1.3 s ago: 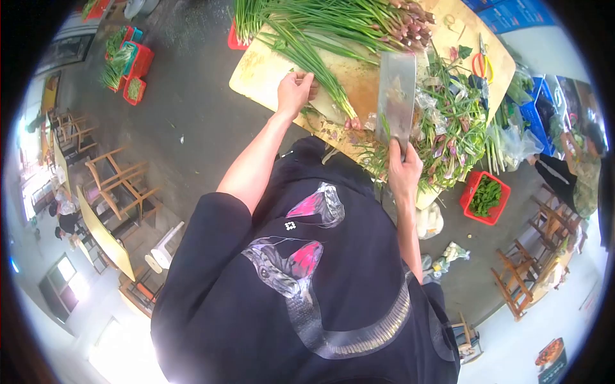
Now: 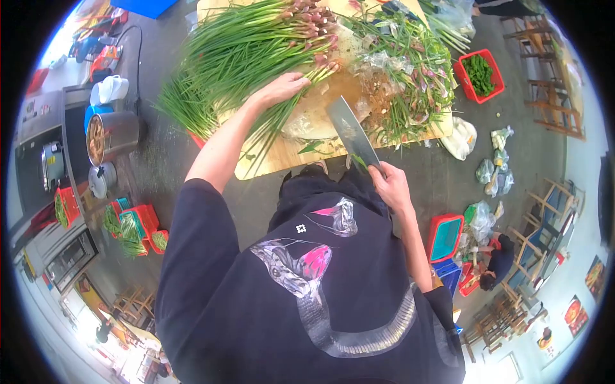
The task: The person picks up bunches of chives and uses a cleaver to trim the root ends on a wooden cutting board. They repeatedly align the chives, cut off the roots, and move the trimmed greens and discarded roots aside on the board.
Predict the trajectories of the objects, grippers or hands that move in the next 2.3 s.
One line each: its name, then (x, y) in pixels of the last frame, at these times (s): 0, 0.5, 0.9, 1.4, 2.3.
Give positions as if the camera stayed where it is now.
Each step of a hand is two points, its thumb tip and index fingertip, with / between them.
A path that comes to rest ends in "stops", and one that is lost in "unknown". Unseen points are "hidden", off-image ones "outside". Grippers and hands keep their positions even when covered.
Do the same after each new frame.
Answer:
steel cleaver: (352, 134) (337, 120) (347, 118) (348, 115) (378, 103)
small bunch of chives: (286, 102) (278, 110) (242, 118) (248, 126) (274, 90)
left hand: (311, 82)/(307, 79) (303, 91)/(297, 87) (255, 106)/(256, 97) (263, 118)/(259, 104) (304, 102)/(305, 95)
right hand: (371, 169)/(373, 172) (346, 144)/(344, 152) (358, 151)/(361, 156) (364, 143)/(364, 142) (394, 132)/(395, 136)

